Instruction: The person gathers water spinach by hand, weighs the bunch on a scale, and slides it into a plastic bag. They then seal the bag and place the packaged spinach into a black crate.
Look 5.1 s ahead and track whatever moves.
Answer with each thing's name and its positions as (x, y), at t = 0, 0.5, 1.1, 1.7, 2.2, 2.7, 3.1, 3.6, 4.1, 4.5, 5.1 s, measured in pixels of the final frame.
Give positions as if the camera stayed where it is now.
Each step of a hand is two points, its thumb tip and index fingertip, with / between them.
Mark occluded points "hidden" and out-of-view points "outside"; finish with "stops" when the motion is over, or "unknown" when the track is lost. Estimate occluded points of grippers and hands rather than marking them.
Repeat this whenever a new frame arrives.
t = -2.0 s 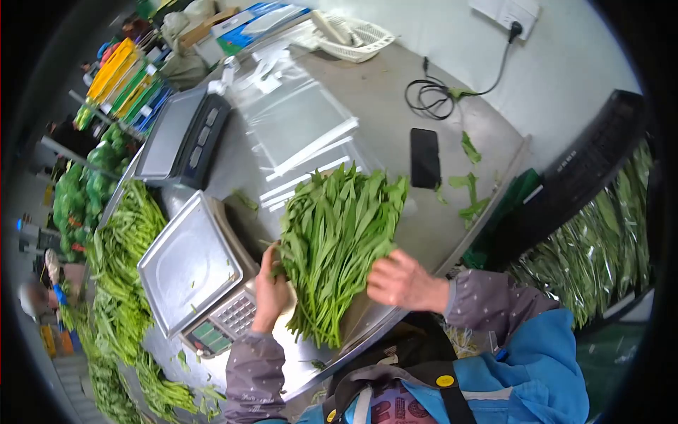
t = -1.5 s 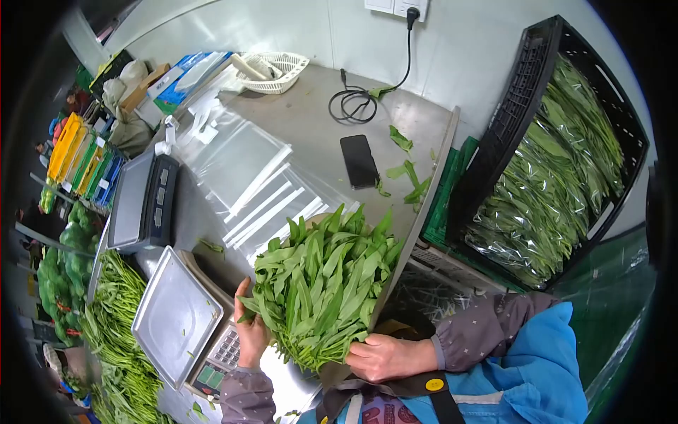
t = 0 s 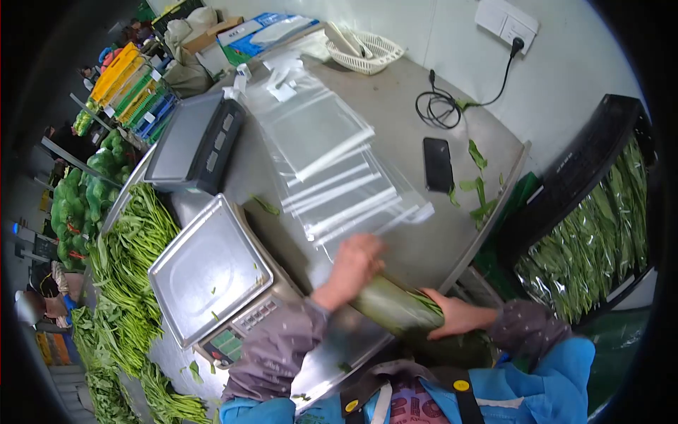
bunch of water spinach: (413, 313) (419, 290) (421, 292) (433, 296) (375, 290) (367, 293) (356, 279) (342, 313) (339, 283) (338, 266) (323, 264)
tan wrapping sheet: (397, 311) (408, 324) (403, 307) (408, 282) (356, 286) (355, 283) (361, 226) (363, 266) (365, 281) (405, 13) (407, 93)
clear plastic bag with blue label: (307, 122) (312, 119) (332, 161) (369, 231) (359, 251) (361, 292) (351, 278) (337, 280) (335, 267) (332, 234) (320, 240)
left hand: (378, 260)/(381, 247) (320, 149)/(320, 150) (339, 217)/(338, 216) (407, 301)/(413, 289) (342, 313)/(333, 293) (352, 364)/(354, 357) (299, 312)/(309, 309) (226, 250)/(244, 227) (319, 285)/(333, 281) (318, 295)/(336, 291) (340, 294)/(324, 274)
right hand: (429, 339)/(421, 291) (445, 331)/(447, 287) (446, 332)/(448, 285) (432, 309)/(433, 271) (401, 316)/(408, 274) (424, 343)/(420, 336) (435, 301)/(431, 309) (517, 174)/(504, 187) (401, 343)/(390, 326) unknown

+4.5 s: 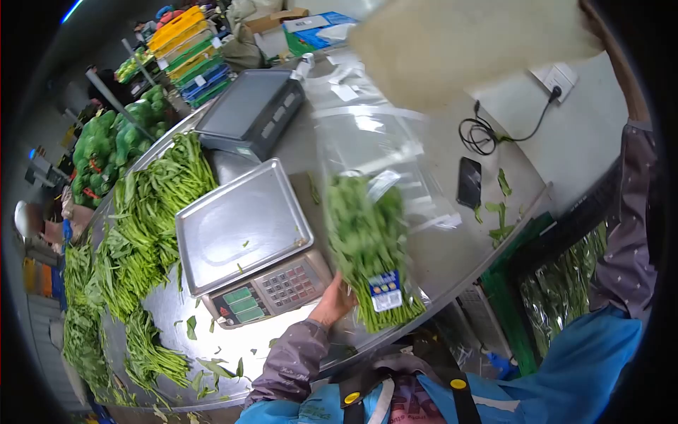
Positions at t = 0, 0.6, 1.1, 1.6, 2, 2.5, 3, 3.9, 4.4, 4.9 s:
bunch of water spinach: (369, 249) (363, 238) (415, 216) (403, 252) (405, 243) (391, 264) (380, 282) (380, 281) (380, 281) (373, 286)
tan wrapping sheet: (466, 45) (453, 117) stops
clear plastic bag with blue label: (371, 217) (365, 215) (415, 203) (403, 238) (406, 216) (407, 237) (396, 278) (396, 275) (396, 275) (386, 279)
left hand: (345, 271)/(360, 273) (372, 268)/(361, 248) (402, 264)/(399, 243) (386, 289)/(383, 271) (379, 306)/(383, 287) (343, 302)/(349, 283) (344, 327)/(330, 300) (348, 319)/(326, 300) stops

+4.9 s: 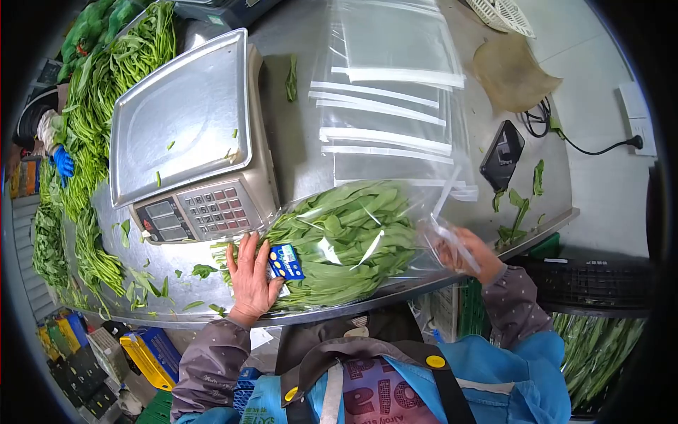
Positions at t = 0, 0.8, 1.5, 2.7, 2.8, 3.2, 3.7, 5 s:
bunch of water spinach: (328, 244) (321, 255) (308, 257) (308, 265) (303, 263) (293, 263) (297, 259) (360, 256)
clear plastic bag with blue label: (350, 242) (340, 256) (327, 255) (326, 266) (326, 265) (318, 261) (318, 257) (391, 252)
left hand: (282, 275)/(265, 242) (281, 277)/(263, 245) (264, 284)/(244, 256) stops
right hand: (454, 237)/(439, 232) (369, 287)/(348, 281) (356, 279)/(333, 250) (344, 295)/(328, 269) (334, 307)/(312, 274) (326, 278)/(293, 248) (331, 251)/(322, 234) (476, 268)/(473, 247)

